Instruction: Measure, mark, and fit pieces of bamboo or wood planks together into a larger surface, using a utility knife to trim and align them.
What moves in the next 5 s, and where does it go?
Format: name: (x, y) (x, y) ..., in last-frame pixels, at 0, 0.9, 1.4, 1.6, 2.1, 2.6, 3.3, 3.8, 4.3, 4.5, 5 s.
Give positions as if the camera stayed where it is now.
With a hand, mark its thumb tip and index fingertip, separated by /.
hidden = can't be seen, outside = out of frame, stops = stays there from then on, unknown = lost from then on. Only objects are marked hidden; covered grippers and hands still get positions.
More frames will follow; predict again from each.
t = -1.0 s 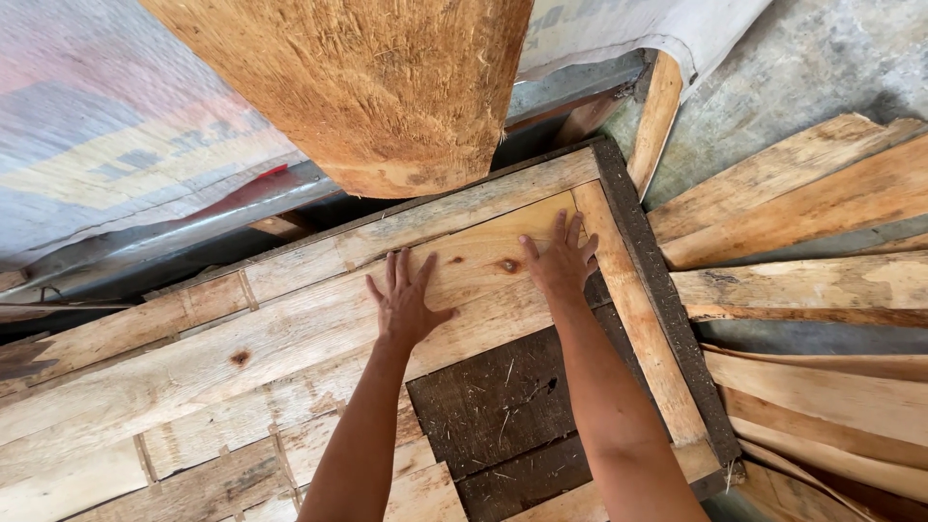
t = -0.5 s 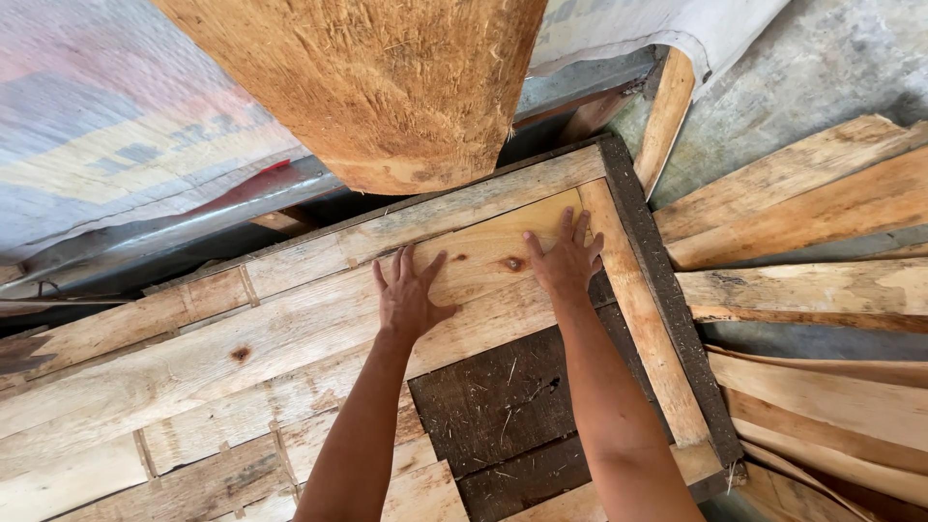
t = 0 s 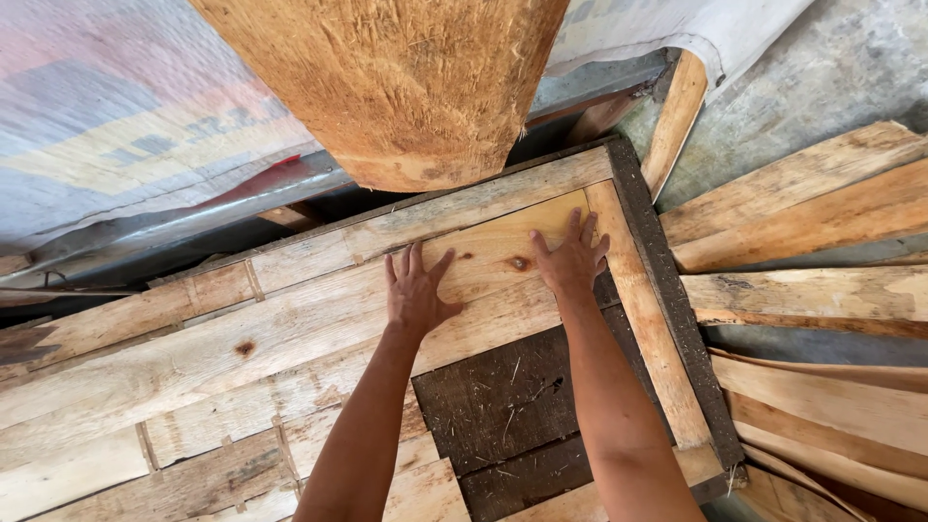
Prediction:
red utility knife: hidden (580, 398) (580, 398) (580, 398) (571, 383) (557, 366) (459, 256) stops
left hand: (465, 312)/(450, 248) (470, 286)/(451, 248) (469, 286)/(452, 247) (470, 284)/(452, 247) (463, 286)/(447, 249) (460, 287)/(443, 250) (444, 287)/(437, 250) (448, 284)/(439, 250) (444, 289)/(440, 251) (444, 290)/(439, 252) (438, 298)/(435, 254)
right hand: (530, 234)/(579, 208) (540, 240)/(575, 211) (551, 248)/(577, 219) (560, 280)/(581, 252) (560, 399)/(582, 372) (551, 378)/(557, 367) (470, 285)/(470, 241) (465, 283)/(465, 241) (460, 291)/(459, 249) (454, 291)/(460, 249) (460, 285)/(470, 247)

